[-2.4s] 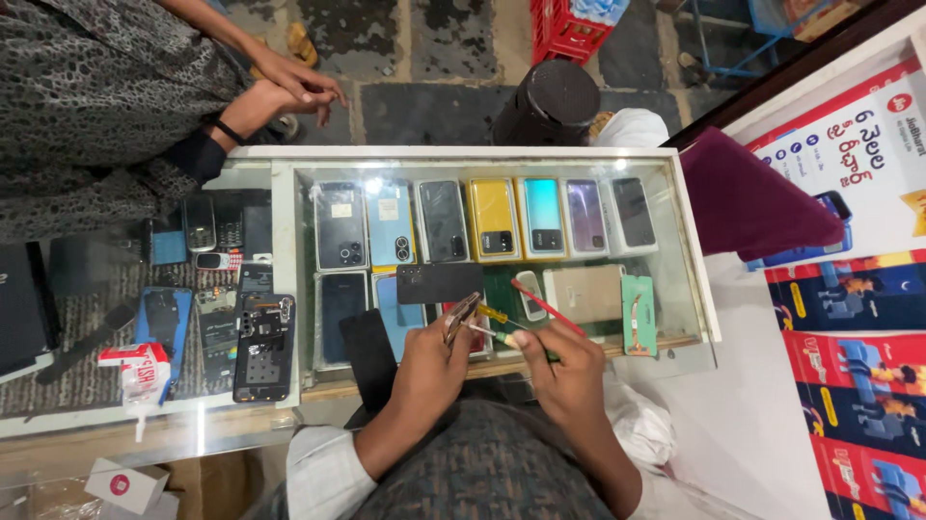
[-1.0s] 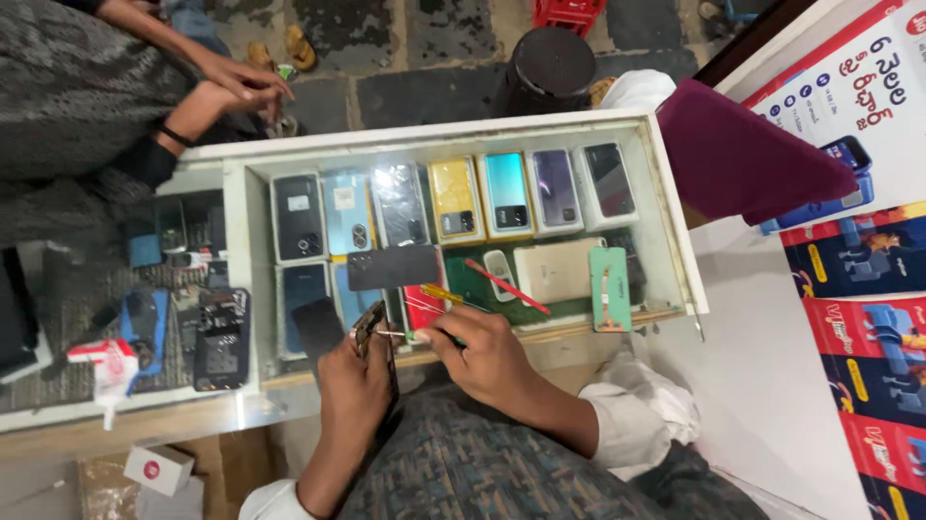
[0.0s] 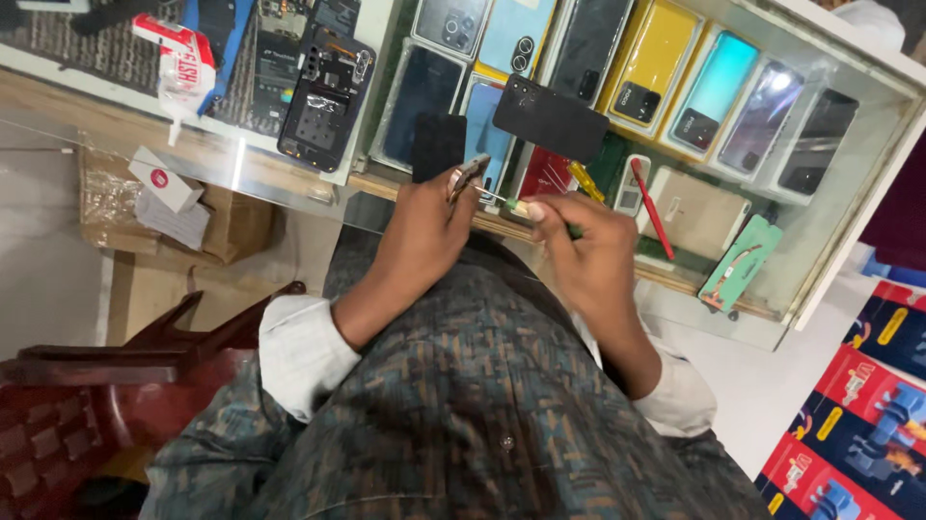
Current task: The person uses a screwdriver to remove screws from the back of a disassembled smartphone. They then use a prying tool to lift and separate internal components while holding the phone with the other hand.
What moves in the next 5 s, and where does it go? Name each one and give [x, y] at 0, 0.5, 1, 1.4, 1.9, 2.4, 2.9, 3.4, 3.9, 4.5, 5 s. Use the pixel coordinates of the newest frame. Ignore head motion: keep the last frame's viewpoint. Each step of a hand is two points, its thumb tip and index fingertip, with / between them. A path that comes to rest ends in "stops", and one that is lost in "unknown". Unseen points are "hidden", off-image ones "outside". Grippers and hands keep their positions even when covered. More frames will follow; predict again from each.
opened smartphone with exposed white battery: [464, 185] [405, 231] [405, 231] [412, 236] [424, 242] [464, 247] [526, 247] [564, 265] [561, 276] [571, 280] [576, 280]
green-handled screwdriver: [527, 211] [560, 111] [539, 92] [532, 94] [531, 94] [607, 117] [647, 143] [703, 191] [684, 200] [684, 160] [674, 152]
left hand: [474, 187]/[474, 185] [363, 162]/[430, 135] [284, 135]/[441, 120] [298, 125]/[462, 127] [315, 134]/[470, 137] [378, 131]/[519, 145] [477, 112]/[601, 153] [568, 145]/[639, 155] [581, 169]/[639, 156] [594, 182]/[644, 150] [606, 175]/[639, 139]
right hand: [538, 211]/[533, 199] [545, 108]/[550, 96] [523, 84]/[530, 75] [522, 85]/[529, 80] [515, 75]/[523, 70] [566, 92]/[573, 89] [614, 117]/[613, 117] [625, 197]/[638, 187] [609, 199]/[617, 186] [622, 197]/[629, 182] [628, 193]/[634, 182]

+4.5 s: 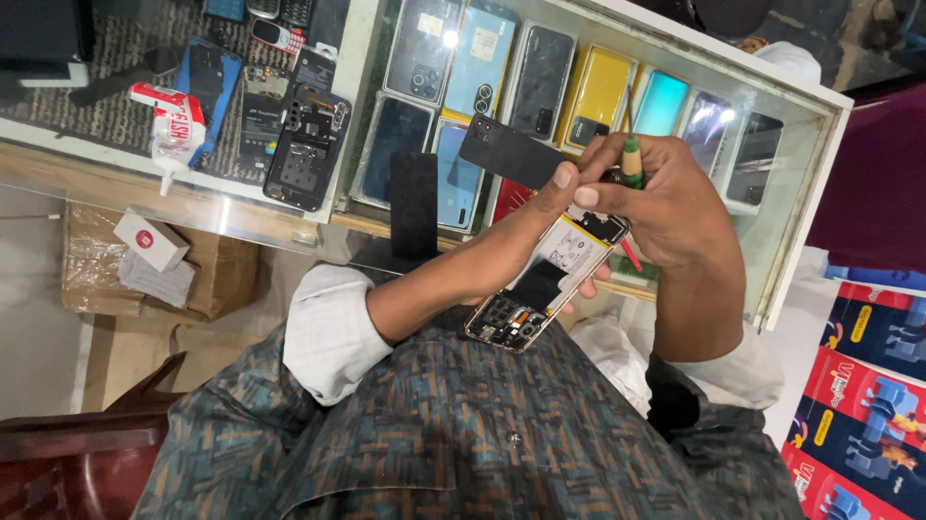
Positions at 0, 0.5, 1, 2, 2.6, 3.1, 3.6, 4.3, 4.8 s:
opened smartphone with exposed white battery: [547, 274] [551, 274] [550, 277] [541, 269] [521, 259] [516, 261] [517, 259] [514, 250] [514, 244]
green-handled screwdriver: [631, 159] [622, 154] [623, 165] [624, 160] [618, 252] [621, 247] [609, 225] [608, 227] [592, 220]
left hand: [552, 176]/[598, 158] [562, 170]/[592, 149] [561, 171]/[601, 162] [542, 156]/[605, 234] [512, 157]/[587, 187] [510, 167]/[550, 144] [520, 165]/[548, 188] [533, 166]/[542, 177] [534, 159]/[544, 172]
right hand: [582, 196]/[587, 184] [588, 194]/[592, 184] [590, 199]/[593, 186] [601, 164]/[590, 164] [613, 258]/[626, 241] [620, 247]/[623, 232] [625, 218]/[610, 212] [617, 219]/[614, 212] [598, 218]/[612, 208]

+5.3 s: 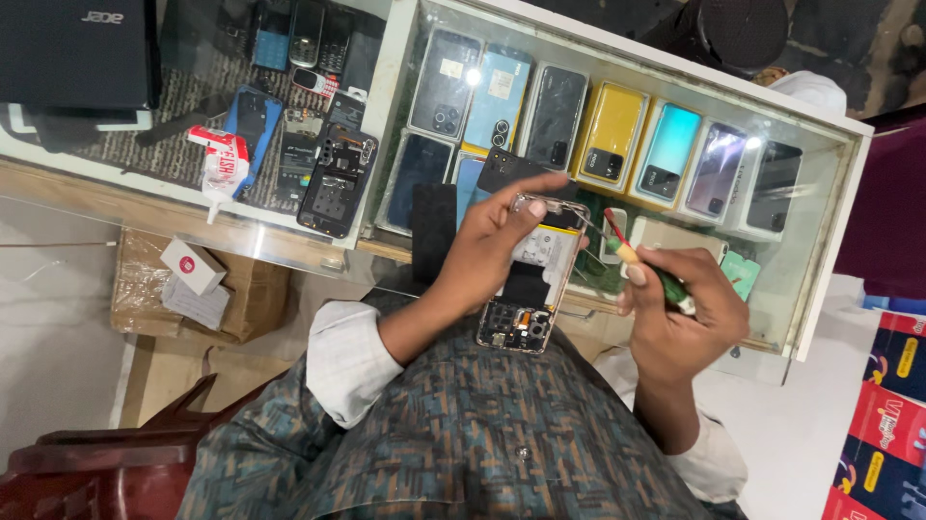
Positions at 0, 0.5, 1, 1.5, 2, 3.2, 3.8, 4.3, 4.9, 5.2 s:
opened smartphone with exposed white battery: [531, 273] [541, 253] [540, 248] [539, 247] [540, 249] [512, 253] [514, 262] [514, 266] [498, 272] [491, 275]
green-handled screwdriver: [635, 260] [614, 279] [608, 277] [608, 273] [606, 269] [577, 240] [582, 248] [577, 254] [554, 256] [541, 249]
left hand: [542, 203]/[569, 182] [551, 220]/[567, 194] [549, 224]/[565, 193] [547, 222]/[565, 193] [550, 223]/[566, 195] [521, 219]/[528, 209] [524, 227]/[530, 222] [519, 238]/[524, 236] [507, 237]/[517, 229] [498, 245]/[500, 234]
right hand: [635, 259]/[646, 249] [612, 281]/[637, 267] [604, 278]/[626, 265] [602, 276]/[624, 263] [598, 277]/[622, 260] [562, 246]/[584, 236] [572, 238]/[598, 240] [566, 247]/[585, 248] [551, 253]/[564, 246] [528, 251]/[539, 234]

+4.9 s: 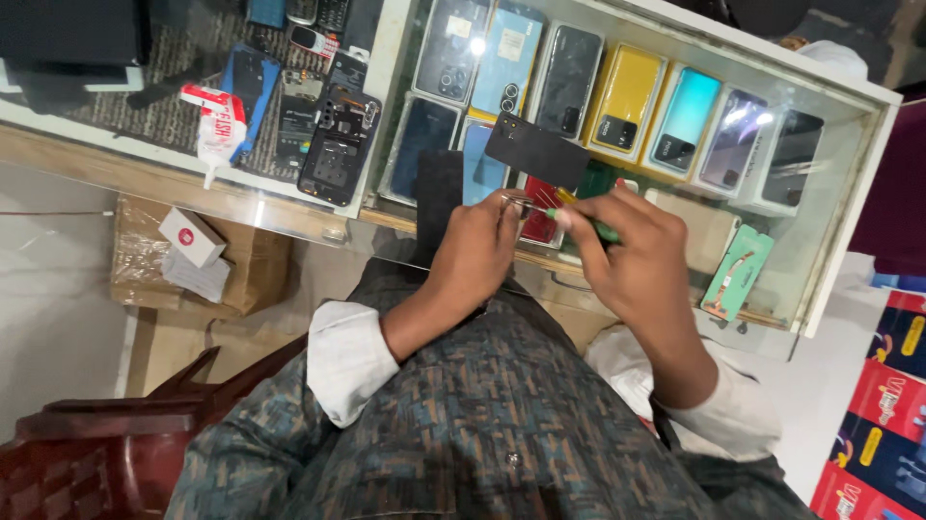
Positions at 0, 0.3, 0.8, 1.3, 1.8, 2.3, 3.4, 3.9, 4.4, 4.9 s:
opened smartphone with exposed white battery: [506, 238] [499, 242] [449, 208] [428, 189] [455, 234] [432, 212] [518, 266] [520, 285] [517, 292] [519, 301]
green-handled screwdriver: [567, 220] [554, 212] [623, 152] [525, 214] [541, 150] [525, 129] [635, 247] [580, 272] [574, 279] [596, 257]
left hand: [517, 201]/[527, 193] [507, 210]/[509, 199] [432, 153]/[443, 137] [380, 165]/[381, 135] [458, 219]/[471, 214] [419, 199]/[430, 178] [514, 242]/[533, 242] [528, 266]/[545, 262] [520, 269]/[530, 272] [521, 277]/[529, 281]
right hand: [564, 216]/[577, 209] [540, 213]/[552, 195] [619, 164]/[618, 134] [491, 216]/[497, 223] [501, 146]/[500, 142] [509, 123]/[508, 105] [595, 201]/[615, 206] [553, 232]/[565, 216] [547, 242]/[550, 220] [545, 242]/[556, 224]

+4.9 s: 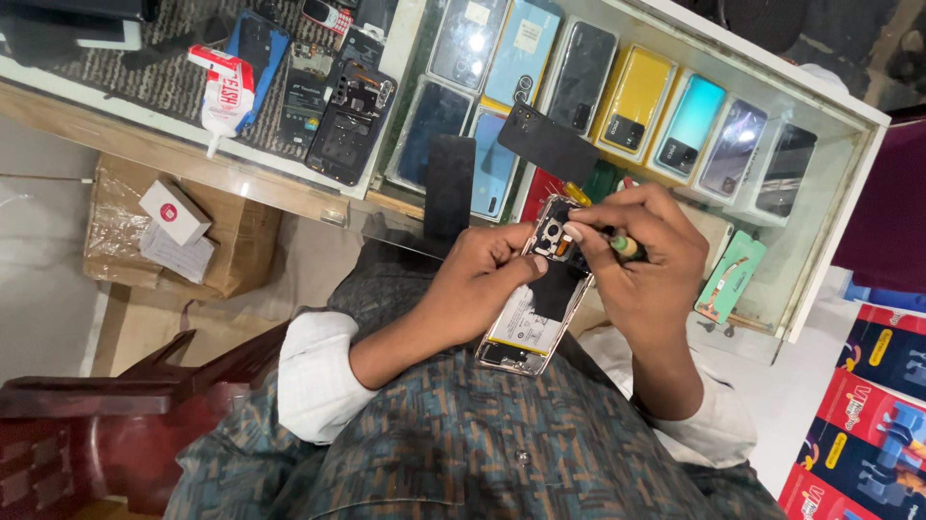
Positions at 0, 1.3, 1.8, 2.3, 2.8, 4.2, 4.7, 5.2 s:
opened smartphone with exposed white battery: [538, 286] [536, 252] [535, 237] [536, 233] [537, 228] [595, 205] [664, 241] [715, 257]
green-handled screwdriver: [622, 244] [613, 279] [610, 278] [607, 276] [610, 264] [682, 234] [754, 273] [794, 284]
left hand: [542, 263]/[549, 267] [550, 220]/[540, 214] [546, 225]/[535, 209] [547, 222]/[530, 214] [547, 221]/[530, 213] [603, 207]/[582, 207] [671, 244]/[656, 233] [727, 244]/[711, 238]
right hand: [571, 228]/[584, 210] [612, 290]/[631, 270] [610, 286]/[625, 264] [604, 284]/[627, 262] [609, 268]/[628, 256] [669, 233]/[687, 221] [747, 272]/[760, 261] [783, 286]/[809, 278]

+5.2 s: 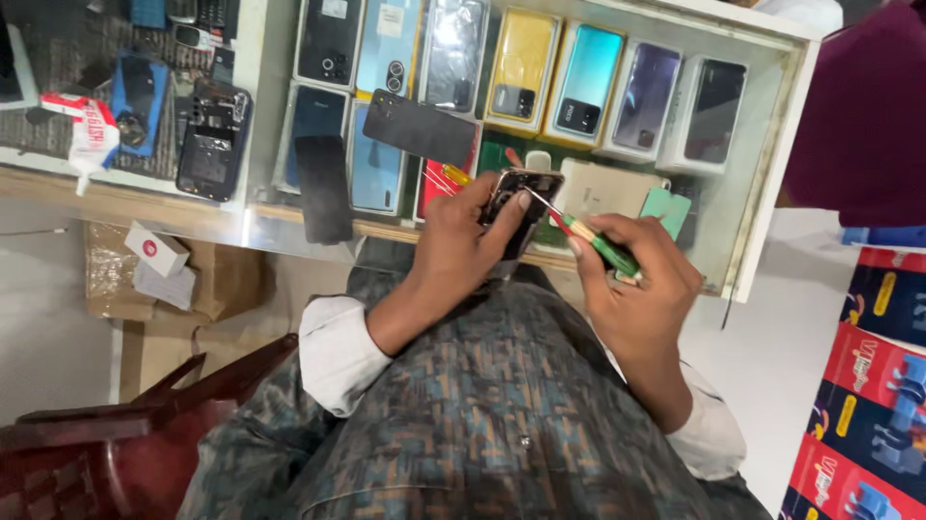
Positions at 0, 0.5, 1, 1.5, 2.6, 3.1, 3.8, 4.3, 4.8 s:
opened smartphone with exposed white battery: [517, 217] [509, 211] [514, 193] [504, 196] [493, 206] [504, 225] [508, 222] [496, 219] [517, 247]
green-handled screwdriver: [584, 234] [572, 223] [580, 222] [565, 225] [550, 245] [568, 254] [579, 245] [588, 227] [612, 229]
left hand: [521, 201]/[513, 198] [518, 180]/[519, 171] [519, 179]/[503, 185] [511, 191]/[492, 194] [499, 202]/[485, 202] [510, 220]/[495, 222] [517, 208]/[507, 205] [508, 184]/[502, 173] [516, 191]/[523, 174]
right hand: [577, 239]/[596, 225] [565, 227]/[583, 213] [574, 221]/[591, 203] [550, 225]/[573, 214] [536, 249]/[556, 233] [552, 256]/[570, 244] [565, 252]/[584, 235] [582, 235]/[603, 220] [605, 237]/[628, 223]

